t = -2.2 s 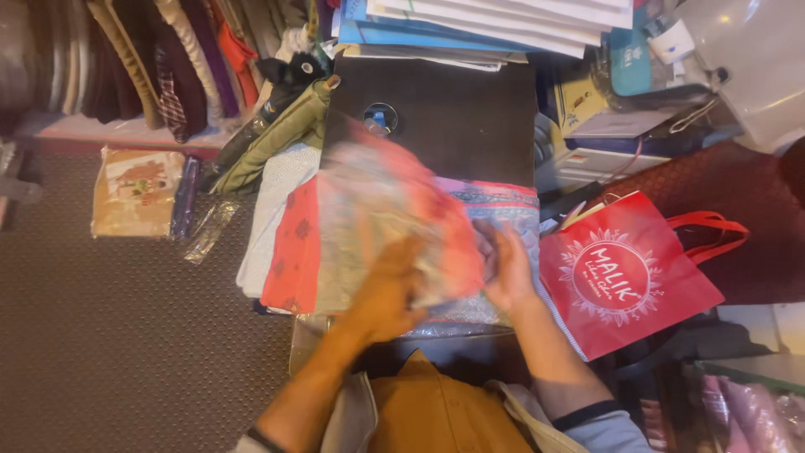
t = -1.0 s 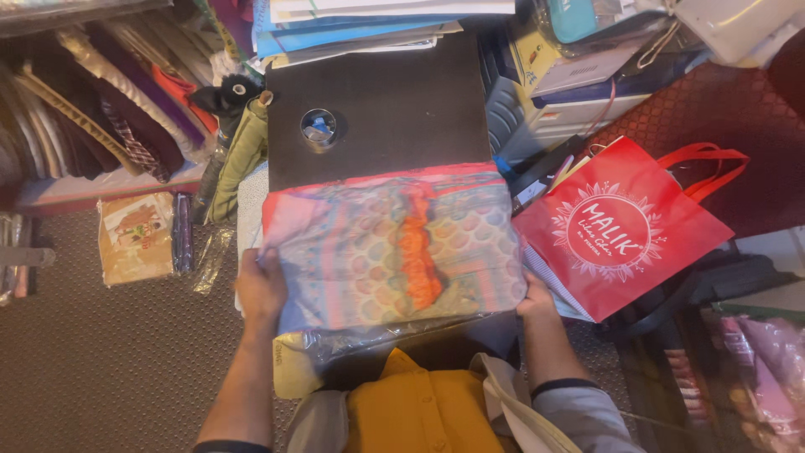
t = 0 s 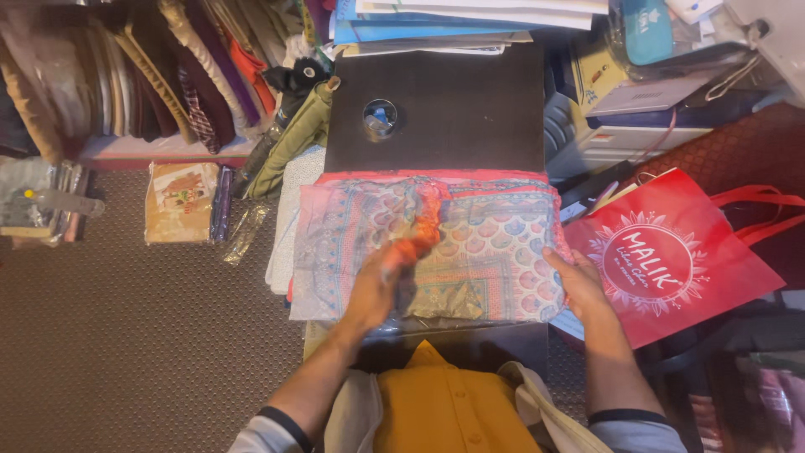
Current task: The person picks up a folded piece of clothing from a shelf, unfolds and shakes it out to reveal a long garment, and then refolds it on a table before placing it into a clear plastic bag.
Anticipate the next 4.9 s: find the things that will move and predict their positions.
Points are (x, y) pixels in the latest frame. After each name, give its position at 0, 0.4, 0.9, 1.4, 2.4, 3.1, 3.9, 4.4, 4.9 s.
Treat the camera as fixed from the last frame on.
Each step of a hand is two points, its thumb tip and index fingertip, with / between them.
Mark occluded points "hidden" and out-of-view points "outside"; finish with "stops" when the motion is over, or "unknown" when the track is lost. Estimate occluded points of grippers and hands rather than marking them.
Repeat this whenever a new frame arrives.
pastel patterned scarf with coral fringe: (425, 252) (397, 245) (386, 253) (423, 250) (371, 250) (374, 251) (421, 257) (428, 240) (421, 241)
pink garment with embroidered panel: (428, 176) (428, 176) (428, 176) (428, 176) (428, 176) (428, 176) (428, 176) (320, 226) (306, 241)
left hand: (417, 260)/(421, 239) (189, 218)/(223, 197) (192, 224)/(206, 220) (382, 296)/(382, 267) (372, 233)/(360, 205) (308, 229)/(302, 235) (339, 227)/(344, 212) (313, 240)/(305, 237) (271, 265)/(289, 265)
right hand: (542, 250)/(552, 252) (546, 250)/(556, 251) (542, 252)/(550, 256) (545, 255)/(554, 255) (398, 307)/(392, 273) (428, 238)/(444, 238) (505, 216)/(509, 194) (498, 229)/(511, 223) (489, 231)/(497, 231)

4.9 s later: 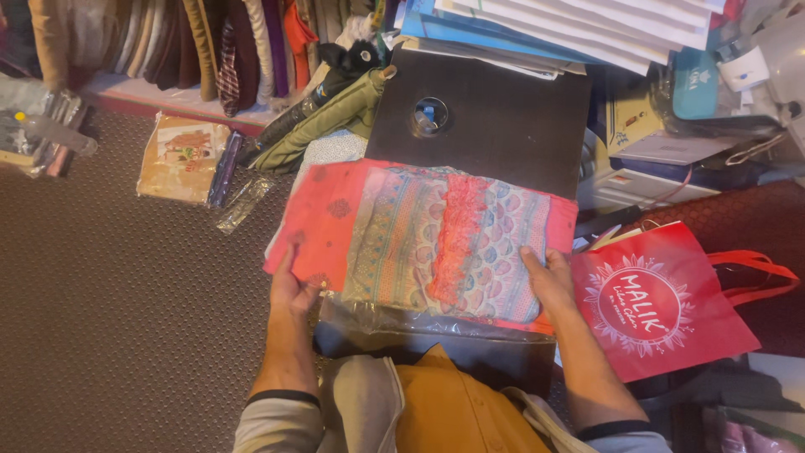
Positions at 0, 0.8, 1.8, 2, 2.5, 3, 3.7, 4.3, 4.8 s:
pastel patterned scarf with coral fringe: (450, 245) (455, 245) (428, 239) (371, 230) (406, 239) hidden hidden hidden hidden
pink garment with embroidered panel: (330, 224) (342, 180) (307, 203) (256, 195) (323, 184) (453, 239) (450, 255) (463, 247) (468, 252)
left hand: (293, 241)/(310, 244) (308, 201)/(276, 183) (205, 192)/(200, 193) (143, 177)/(138, 183) (282, 164)/(268, 164) (459, 275)/(449, 252) (417, 184)/(409, 158) (442, 185)/(430, 158) (465, 243)/(458, 200)
right hand: (521, 249)/(527, 250) (527, 256)/(526, 254) (429, 285)/(449, 231) (433, 287)/(452, 240) (445, 242)/(446, 223) (518, 226)/(492, 218) (511, 272)/(520, 258) (522, 246)/(547, 223) (509, 278)/(540, 253)

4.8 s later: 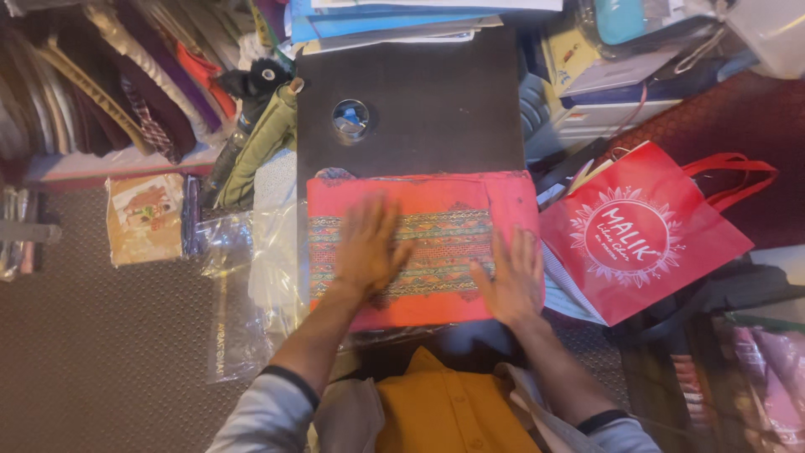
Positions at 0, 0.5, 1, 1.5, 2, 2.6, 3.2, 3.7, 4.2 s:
pink garment with embroidered panel: (421, 252) (421, 251) (459, 260) (446, 262) (455, 257) (296, 243) (246, 264) (255, 268) (269, 270)
left hand: (416, 245)/(397, 201) (441, 290)/(432, 239) (456, 304)/(445, 255) (460, 333)/(466, 273) (442, 297)/(448, 260) (216, 279)/(229, 257) (147, 328)/(154, 289) (153, 324)/(160, 285) (195, 317)/(183, 290)
right hand: (471, 265)/(497, 229) (553, 264)/(529, 282) (573, 268)/(583, 249) (570, 268)/(571, 248) (582, 267)/(582, 253) (435, 298)/(442, 283) (381, 319)/(411, 316) (381, 310)/(388, 313) (326, 360)/(319, 337)

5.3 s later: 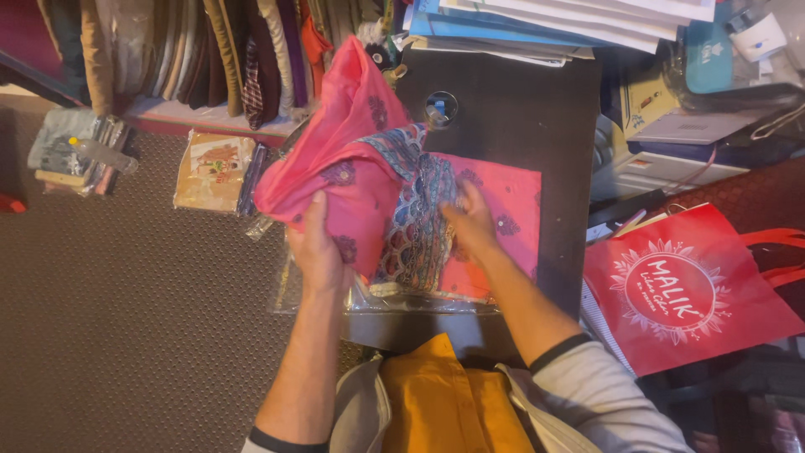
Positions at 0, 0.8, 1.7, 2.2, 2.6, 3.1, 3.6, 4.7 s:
pink garment with embroidered panel: (396, 214) (459, 226) (477, 237) (479, 255) (470, 282) stops
clear Rang Rasiya plastic bag: (358, 292) (358, 292) (359, 205) (402, 177) (441, 165) (440, 161) (438, 158) (438, 164)
left hand: (323, 185)/(317, 179) (471, 260)/(459, 223) (466, 253)/(472, 205) (418, 233)/(381, 215) (423, 231)/(407, 220) (436, 223)/(420, 209) (437, 224)/(421, 208) (434, 291)/(397, 261)
right hand: (443, 202)/(464, 178) (546, 211)/(552, 208) (525, 257)/(538, 269) (573, 246)/(579, 239) (539, 302)/(542, 284) (526, 196)/(522, 201) (522, 203)/(520, 199) (510, 298)/(540, 264)

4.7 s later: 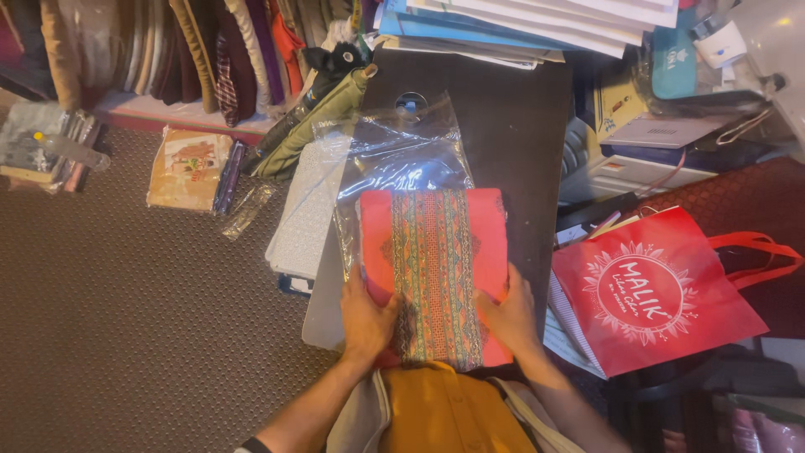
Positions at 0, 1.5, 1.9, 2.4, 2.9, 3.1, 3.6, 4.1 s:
pink garment with embroidered panel: (435, 277) (578, 310) (657, 345) (675, 340) (497, 344) (474, 336) (504, 298) (509, 307)
clear Rang Rasiya plastic bag: (400, 164) (429, 218) (455, 137) (459, 154) (460, 156) (467, 153) (482, 145) (494, 145)
left hand: (395, 292)/(359, 262) (411, 188)/(392, 138) (384, 128)/(384, 125) (453, 261)/(443, 261) (409, 210)/(402, 205) (417, 209)/(407, 208) (403, 229)/(407, 226) (423, 224)/(434, 201)
right hand: (473, 299)/(505, 265) (614, 357)/(617, 352) (698, 403)/(633, 419) (718, 398)/(661, 386) (572, 395)/(564, 381) (547, 370)/(517, 355) (526, 356)/(514, 349) (534, 365)/(532, 362)

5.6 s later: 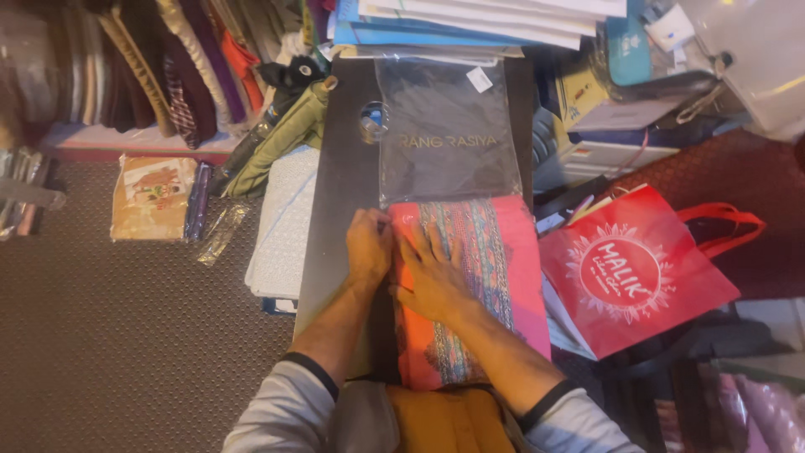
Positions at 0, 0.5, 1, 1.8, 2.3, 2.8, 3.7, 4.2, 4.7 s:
pink garment with embroidered panel: (468, 292) (466, 287) (466, 287) (466, 287) (466, 287) (466, 287) (466, 287) (464, 284) (454, 280)
left hand: (387, 226)/(388, 222) (379, 230)/(378, 221) (384, 227)/(383, 223) (381, 238)/(383, 234) (380, 238)/(383, 234) (384, 235)/(389, 233) (382, 237)/(388, 236) (383, 227)/(386, 226) (430, 219)/(378, 208)
right hand: (395, 293)/(399, 239) (526, 212)/(528, 198) (524, 212)/(525, 204) (531, 223)/(526, 219) (533, 232)/(527, 229) (524, 211)/(522, 206) (517, 217)/(517, 210) (523, 217)/(521, 213) (525, 221)/(524, 219)

